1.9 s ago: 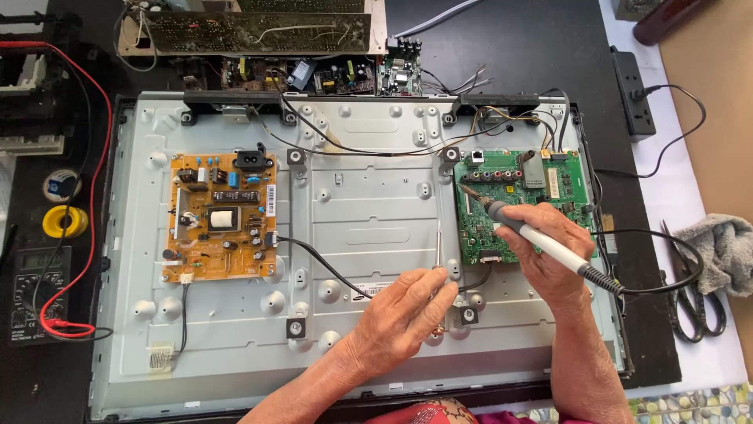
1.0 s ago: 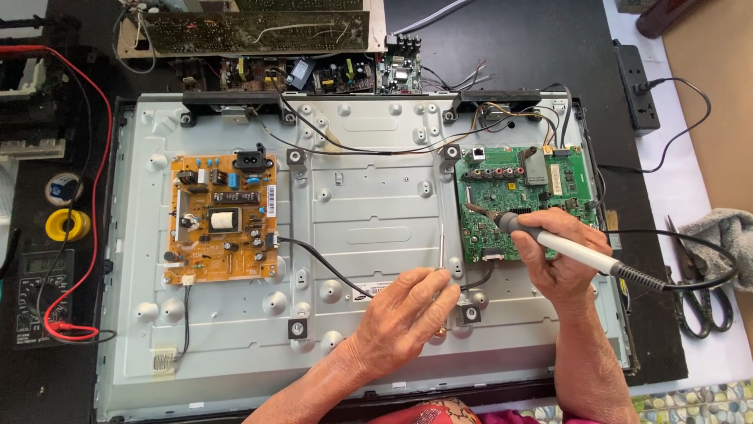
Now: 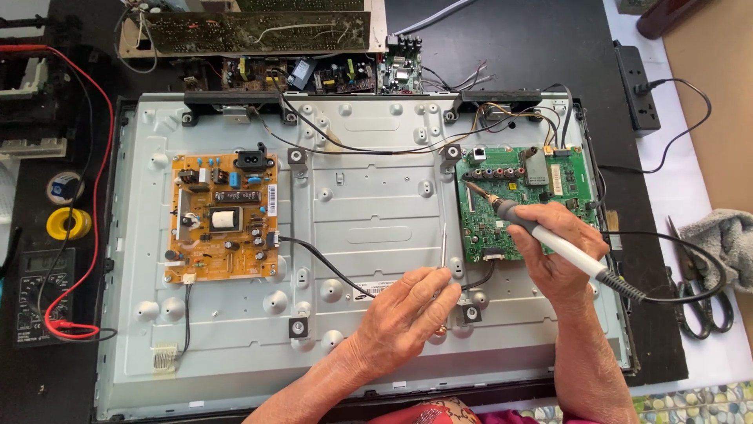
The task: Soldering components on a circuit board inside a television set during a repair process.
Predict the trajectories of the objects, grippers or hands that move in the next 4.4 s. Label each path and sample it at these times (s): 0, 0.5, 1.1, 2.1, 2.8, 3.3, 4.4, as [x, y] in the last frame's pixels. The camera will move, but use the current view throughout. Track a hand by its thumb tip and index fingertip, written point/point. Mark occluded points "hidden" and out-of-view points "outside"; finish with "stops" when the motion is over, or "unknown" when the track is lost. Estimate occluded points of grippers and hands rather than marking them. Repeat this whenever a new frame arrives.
white and gray soldering iron: [551, 240] [544, 240] [545, 242] [558, 250] [581, 259] [569, 255] [566, 254]
left hand: [442, 299]/[453, 288] [440, 310]/[453, 291] [441, 309]/[453, 292] [442, 311]/[454, 293] [443, 335]/[455, 297] [446, 331]/[457, 299] [445, 329]/[457, 297]
right hand: [513, 228]/[519, 211] [501, 227]/[508, 210] [503, 231]/[509, 213] [516, 233]/[520, 222] [541, 236]/[540, 234] [527, 236]/[528, 227] [522, 237]/[525, 227]

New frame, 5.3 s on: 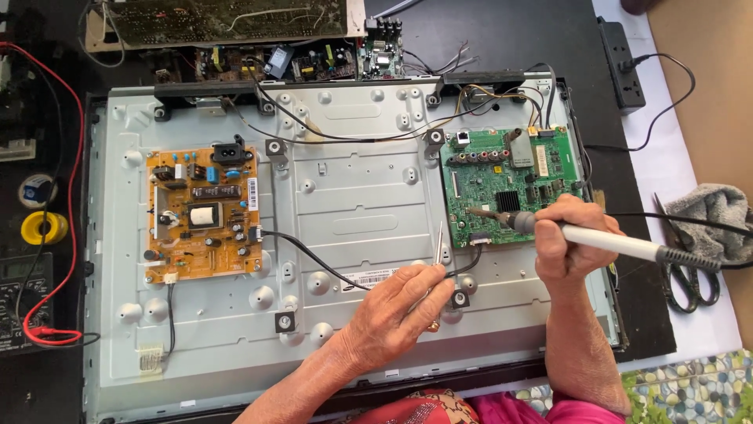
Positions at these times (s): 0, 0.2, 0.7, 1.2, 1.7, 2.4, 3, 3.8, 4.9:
white and gray soldering iron: [579, 236] [574, 237] [567, 234] [570, 235] [566, 235] [574, 238] [577, 237] [570, 240] [621, 212]
left hand: [435, 313]/[447, 284] [437, 317]/[447, 284] [438, 310]/[449, 284] [436, 308]/[449, 285] [436, 306]/[448, 283] [435, 307]/[449, 283] [438, 311]/[449, 284] [442, 304]/[453, 287] [442, 298]/[448, 291]
right hand: [546, 218]/[544, 217] [536, 219]/[535, 217] [528, 214]/[529, 214] [529, 216]/[529, 215] [525, 218]/[525, 215] [529, 218]/[529, 219] [536, 220]/[533, 219] [531, 220]/[530, 219] [571, 202]/[571, 196]

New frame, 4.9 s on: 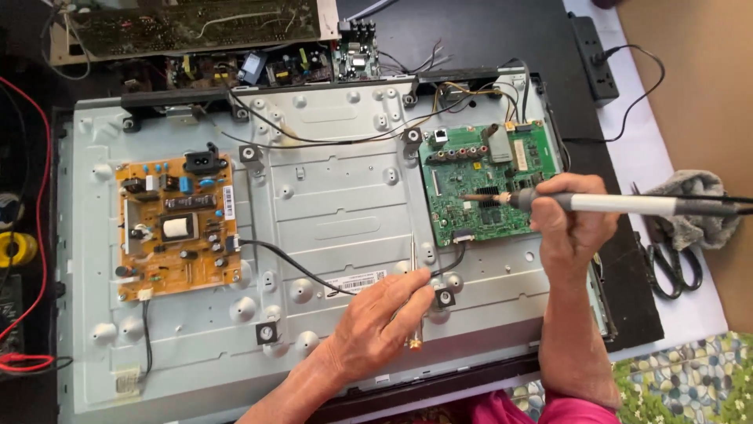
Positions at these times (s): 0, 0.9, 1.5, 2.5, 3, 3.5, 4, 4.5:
white and gray soldering iron: [594, 203] [561, 226] [563, 225] [565, 224] [585, 221] [578, 222] stops
thin screwdriver with brass cap: [414, 289] [419, 290] [420, 289] [422, 289] [438, 298] [445, 303] [449, 295] [451, 286]
left hand: [421, 299]/[427, 292] [427, 299]/[434, 295] [427, 296]/[436, 293] [436, 301]/[438, 294] [443, 315]/[452, 306] [435, 326]/[457, 307] [443, 311]/[462, 297] [448, 298]/[462, 290]
right hand: [546, 195]/[546, 189] [512, 219]/[516, 211] [512, 218]/[516, 211] [515, 217]/[518, 211] [538, 209]/[538, 209] [529, 209]/[530, 214] stops

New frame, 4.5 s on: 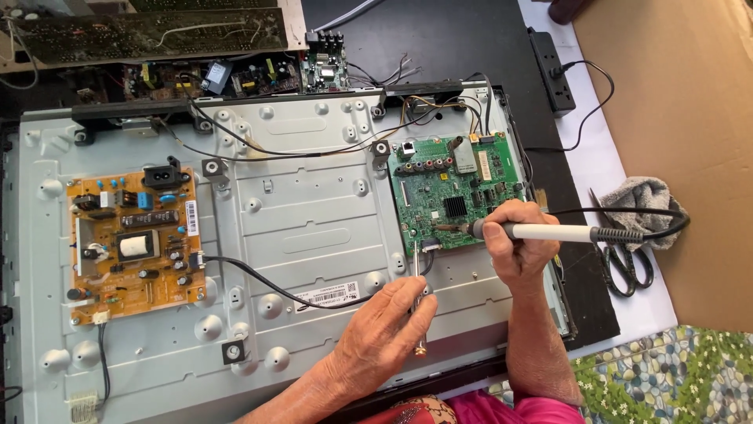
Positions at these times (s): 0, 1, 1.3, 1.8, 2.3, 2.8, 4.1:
left hand: [415, 308]/[429, 300] [407, 304]/[421, 288] stops

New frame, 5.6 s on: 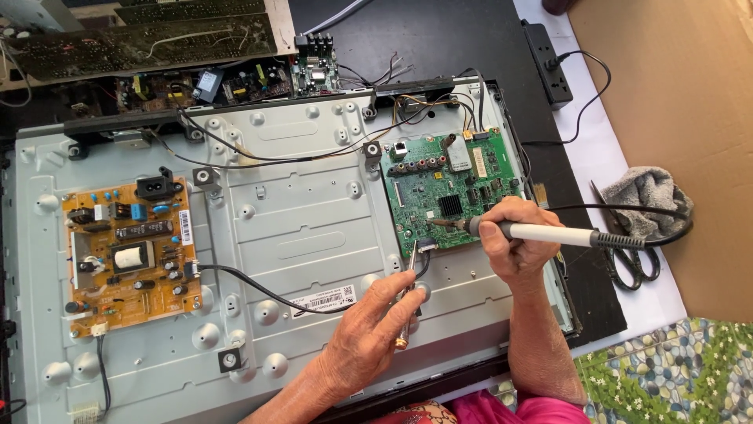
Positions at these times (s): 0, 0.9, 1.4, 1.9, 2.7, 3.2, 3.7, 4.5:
white and gray soldering iron: [533, 232] [515, 254] [508, 263] [512, 260] [512, 256] [514, 258] [512, 256] [499, 244]
thin screwdriver with brass cap: [408, 291] [409, 291] [409, 290] [408, 291] hidden hidden hidden [371, 292]
right hand: [487, 221]/[489, 221] [469, 231]/[471, 232] [463, 238]/[466, 236] [465, 237]/[469, 233] [463, 234]/[470, 233] [463, 238]/[468, 234] [463, 237]/[467, 232] [457, 227]/[467, 216]

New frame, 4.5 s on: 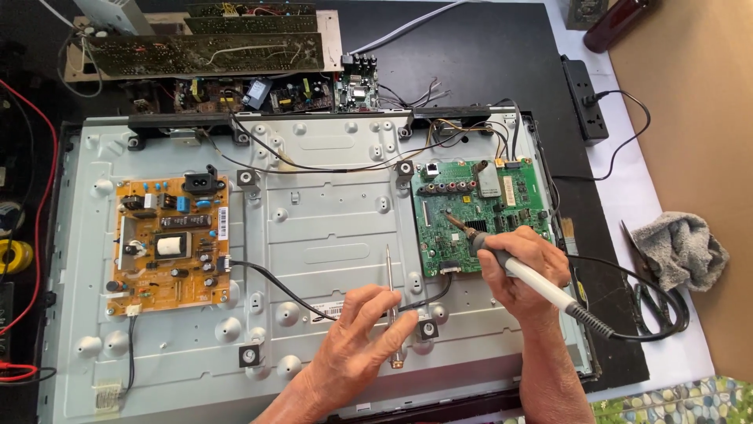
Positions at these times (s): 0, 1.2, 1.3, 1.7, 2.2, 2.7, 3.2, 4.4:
thin screwdriver with brass cap: [392, 305] [393, 305] [393, 304] [393, 305] [393, 306] [379, 325] hidden [368, 296]
left hand: [399, 322]/[409, 317] [392, 319]/[410, 315] [393, 319]/[410, 313] [393, 318]/[409, 314] [391, 320]/[408, 315] [395, 342]/[394, 329] unknown
right hand: [483, 251]/[493, 241] [472, 243]/[483, 232] [473, 243]/[484, 232] [476, 242]/[486, 230] [477, 241]/[487, 229] [485, 246]/[494, 235] [496, 246]/[510, 236] [484, 238]/[495, 227]

